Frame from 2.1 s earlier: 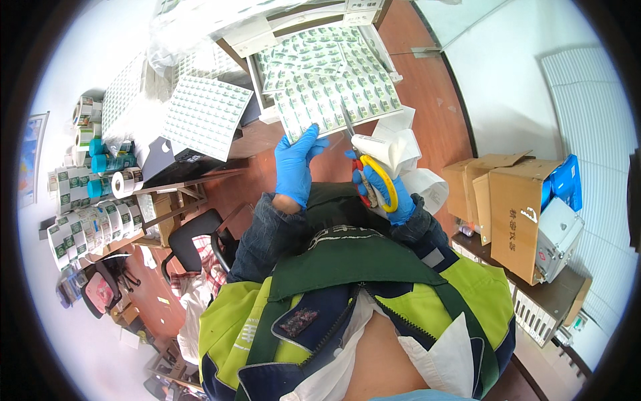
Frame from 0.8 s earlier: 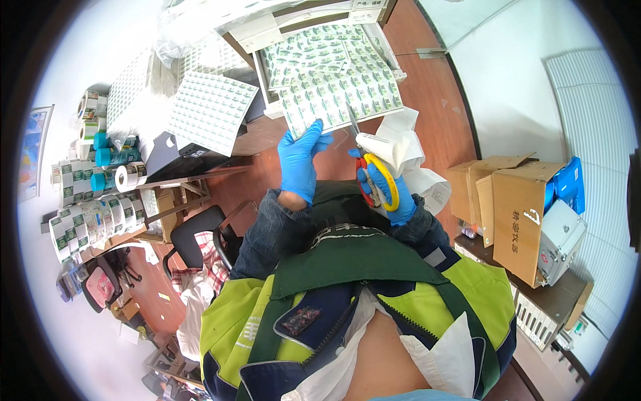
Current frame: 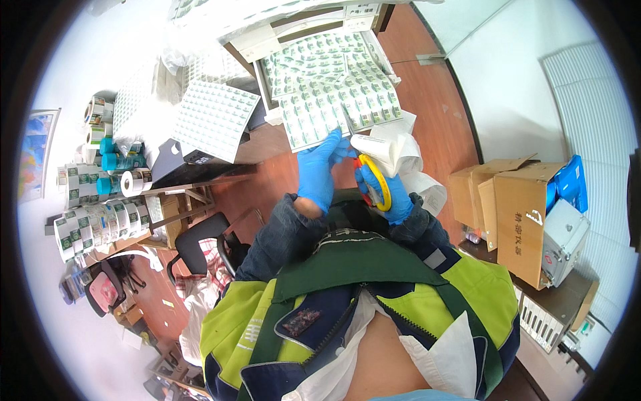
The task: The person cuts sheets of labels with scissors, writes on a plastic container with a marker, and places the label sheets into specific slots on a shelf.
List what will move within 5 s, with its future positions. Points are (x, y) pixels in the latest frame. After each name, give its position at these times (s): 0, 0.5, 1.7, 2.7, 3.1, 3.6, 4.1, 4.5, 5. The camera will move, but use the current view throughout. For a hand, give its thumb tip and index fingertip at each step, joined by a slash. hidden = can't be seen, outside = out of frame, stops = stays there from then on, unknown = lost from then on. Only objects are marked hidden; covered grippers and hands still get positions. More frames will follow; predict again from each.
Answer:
red and yellow scissors: (368, 172) (369, 163) (379, 167) (389, 170) (395, 166) (391, 161) (403, 155) (383, 142) (382, 136)
narrow green label sheet: (311, 107) (316, 115) (329, 129) (337, 151) (336, 155) (330, 146) (327, 145) stops
green label sheet offcut: (370, 98) (371, 94) (376, 86) (377, 94) (377, 95) (368, 88) (356, 89) (348, 81) (345, 78)
long white paper strip: (398, 152) (392, 139) (393, 140) (394, 141) (394, 135) (394, 134) (411, 129) (390, 113) (375, 107)
left hand: (337, 134)/(339, 129) (343, 148)/(347, 146) (309, 58)/(307, 46) (311, 128)/(315, 122) (318, 131)/(317, 122) (310, 132)/(309, 120) stops
right hand: (364, 167)/(359, 154) (363, 151)/(359, 143) (372, 154)/(369, 139) (378, 158)/(371, 141) (379, 159)/(370, 140) (389, 157)/(375, 147) (411, 151)/(387, 149) (392, 135)/(374, 136) (370, 124)/(355, 119)

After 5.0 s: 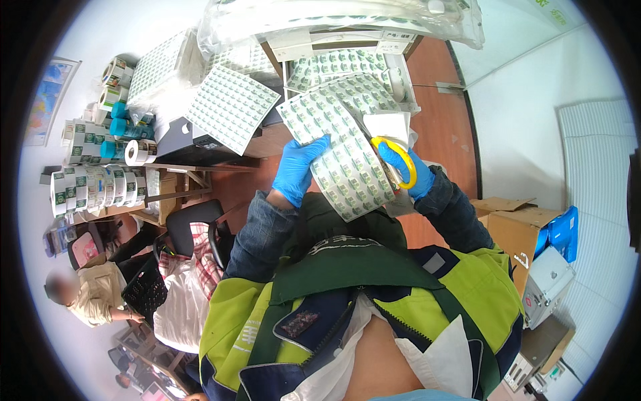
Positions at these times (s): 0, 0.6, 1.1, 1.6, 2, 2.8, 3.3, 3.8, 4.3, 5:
red and yellow scissors: (392, 159) (388, 154) (384, 143) (371, 130) (373, 126) (384, 125) (385, 121) (437, 143) (437, 172) (401, 188)
narrow green label sheet: (340, 153) (343, 156) (347, 161) (335, 171) (348, 177) (349, 168) (352, 157) (337, 137) (310, 91) (275, 145)
green label sheet offcut: (368, 96) (365, 92) (366, 85) (364, 79) stops
long white paper strip: (391, 130) (384, 122) (383, 112) (379, 108) (388, 143) (398, 160) (402, 163) (434, 164) (442, 168) (412, 170)
left hand: (323, 140)/(326, 130) (328, 144)/(330, 133) (335, 151)/(337, 140) (331, 172)/(332, 159) (355, 154)/(354, 122) (354, 145)/(354, 125) (347, 137)/(350, 121) (327, 133)/(330, 125) (301, 79)/(304, 74) (239, 119)/(238, 108)
right hand: (383, 146)/(369, 137) (379, 138)/(361, 130) (374, 128)/(360, 122) (368, 120)/(358, 122) (376, 113)/(362, 114) (385, 107)/(374, 115) (384, 107)/(375, 112) (443, 132)/(413, 138) (444, 163)/(416, 158) (400, 184)/(385, 179)

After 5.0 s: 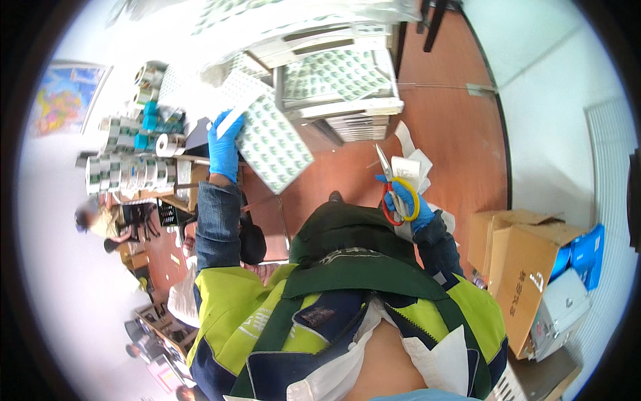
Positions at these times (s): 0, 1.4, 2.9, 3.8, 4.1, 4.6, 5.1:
red and yellow scissors: (395, 187) (264, 128) (246, 108) stops
narrow green label sheet: (272, 143) (215, 176) (347, 221) (437, 212) (442, 209) (451, 215) (448, 224)
wide green label sheet: (239, 94) (239, 94) (360, 230) (416, 230) (416, 225) (437, 238) (437, 257)
long white paper strip: (411, 170) (294, 113) (397, 236) (418, 282) (431, 278) (454, 270) (403, 289)
white plastic drawer: (339, 82) (339, 82) (339, 82) (340, 83) (340, 68) (335, 65) (335, 65)
left hand: (239, 120)/(239, 111) (198, 174)/(204, 168) (331, 201)/(327, 192) (341, 114)/(342, 114) (335, 72)/(337, 69) (444, 199)/(446, 198) (450, 214)/(456, 218)
right hand: (395, 184)/(383, 178) (267, 125)/(273, 118) (390, 227)/(376, 211) (436, 239)/(441, 223) (438, 238)/(444, 224) (435, 244)/(452, 236) (428, 278)/(443, 265)

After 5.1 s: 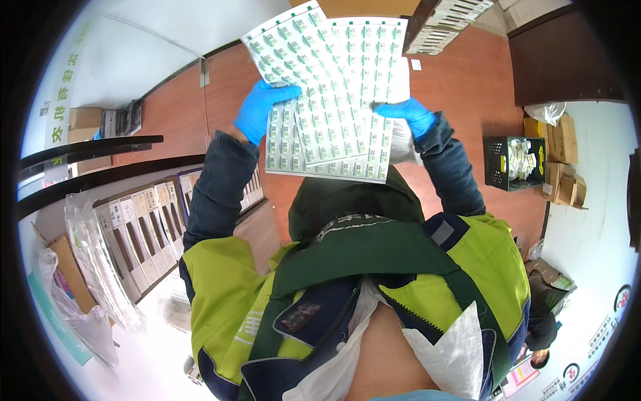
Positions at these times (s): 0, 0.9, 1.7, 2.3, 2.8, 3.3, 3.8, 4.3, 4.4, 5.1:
narrow green label sheet: (312, 88) (404, 96) (282, 220) (285, 282) (399, 344) (500, 258) (529, 246) (517, 309) (519, 313) (514, 332)
wide green label sheet: (351, 100) (417, 98) (281, 210) (280, 270) (389, 338) (489, 250) (522, 242) (514, 306) (515, 310) (513, 329)
long white paper strip: (401, 135) (458, 144) (317, 170) (314, 217) (361, 292) (475, 269) (514, 260) (513, 312) (511, 325) (509, 335)
left hand: (298, 88)/(305, 79) (348, 69)/(378, 78) (321, 211)/(292, 211) (294, 287)/(284, 280) (413, 330)/(411, 340) (505, 248)/(497, 271) (533, 239)/(529, 249) (522, 307)/(519, 309) (521, 314)/(519, 314) (515, 333)/(511, 332)
right hand: (383, 106)/(368, 87) (435, 94)/(422, 86) (320, 207)/(301, 199) (274, 242)/(275, 239) (382, 289)/(383, 282) (485, 263)/(472, 264) (518, 253)/(512, 254) (516, 313)/(517, 309) (516, 318)/(517, 314) (485, 354)/(483, 354)

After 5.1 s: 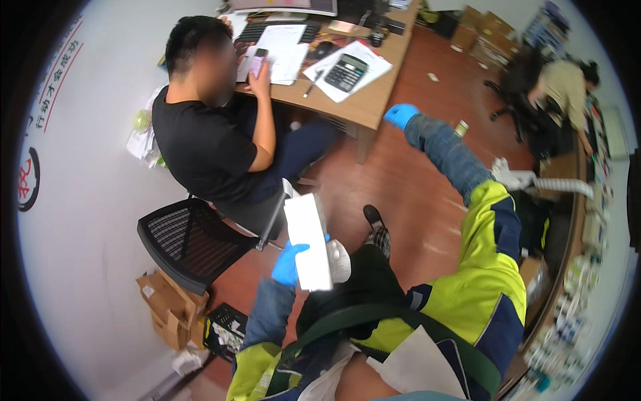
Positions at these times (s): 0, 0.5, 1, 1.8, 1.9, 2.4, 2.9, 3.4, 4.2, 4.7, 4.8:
narrow green label sheet: (309, 242) (324, 238) (292, 328) outside outside outside outside outside stops
wide green label sheet: (309, 242) (324, 238) (292, 328) outside outside outside outside outside stops
long white paper strip: (335, 256) (340, 213) (301, 300) outside outside outside outside outside outside stops
red marker pen: (391, 110) (371, 46) (318, 172) outside outside outside outside outside stops
left hand: (309, 249)/(317, 231) (329, 241)/(330, 233) (295, 334)/(286, 321) outside outside outside outside outside stops
right hand: (386, 119)/(389, 121) (375, 54)/(375, 54) (309, 200)/(303, 195) outside outside outside outside outside stops

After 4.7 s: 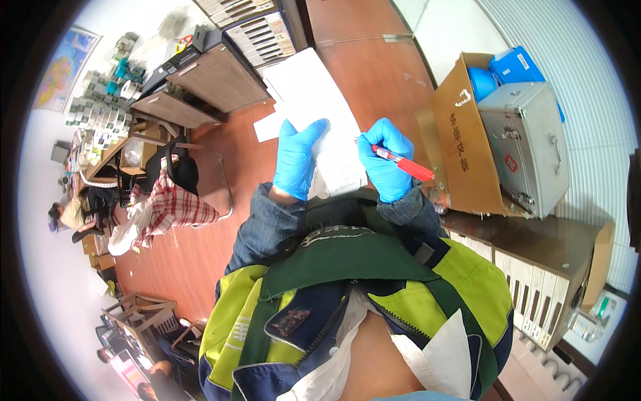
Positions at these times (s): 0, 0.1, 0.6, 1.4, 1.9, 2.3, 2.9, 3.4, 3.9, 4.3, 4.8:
narrow green label sheet: (319, 120) (312, 121) (355, 145) (368, 235) (379, 259) (382, 260) (378, 256) (401, 270) (415, 278) (408, 262) (424, 268)
wide green label sheet: (319, 120) (312, 121) (355, 145) (368, 235) (379, 259) (382, 260) (378, 256) (401, 270) (415, 278) (408, 262) (424, 268)
long white paper strip: (268, 126) (262, 130) (340, 89) (388, 227) (394, 260) (395, 265) (395, 258) (409, 278) (438, 271) (426, 241) (435, 234)
red marker pen: (399, 161) (390, 157) (378, 172) (420, 273) (453, 268) (470, 268) (483, 277) (466, 298) (479, 299) (477, 294) (478, 312)
white plastic drawer: hidden hidden hidden hidden (489, 263) (489, 263) (489, 263) (490, 284) stops
left hand: (325, 123)/(321, 105) (318, 122)/(314, 105) (354, 141)/(368, 133) (377, 228)/(381, 229) (388, 253)/(384, 254) (390, 258)/(385, 258) (387, 252)/(382, 254) (409, 268)/(406, 270) (423, 275)/(421, 279) (416, 256)/(416, 260) (433, 261)/(433, 265)
right hand: (361, 134)/(372, 142) (355, 135)/(365, 139) (365, 156)/(375, 150) (421, 262)/(421, 257) (461, 264)/(465, 258) (478, 267)/(476, 263) (491, 276)/(490, 274) (474, 293)/(476, 294) (480, 303)/(485, 298) (483, 296)/(486, 291) (481, 312)/(489, 304)

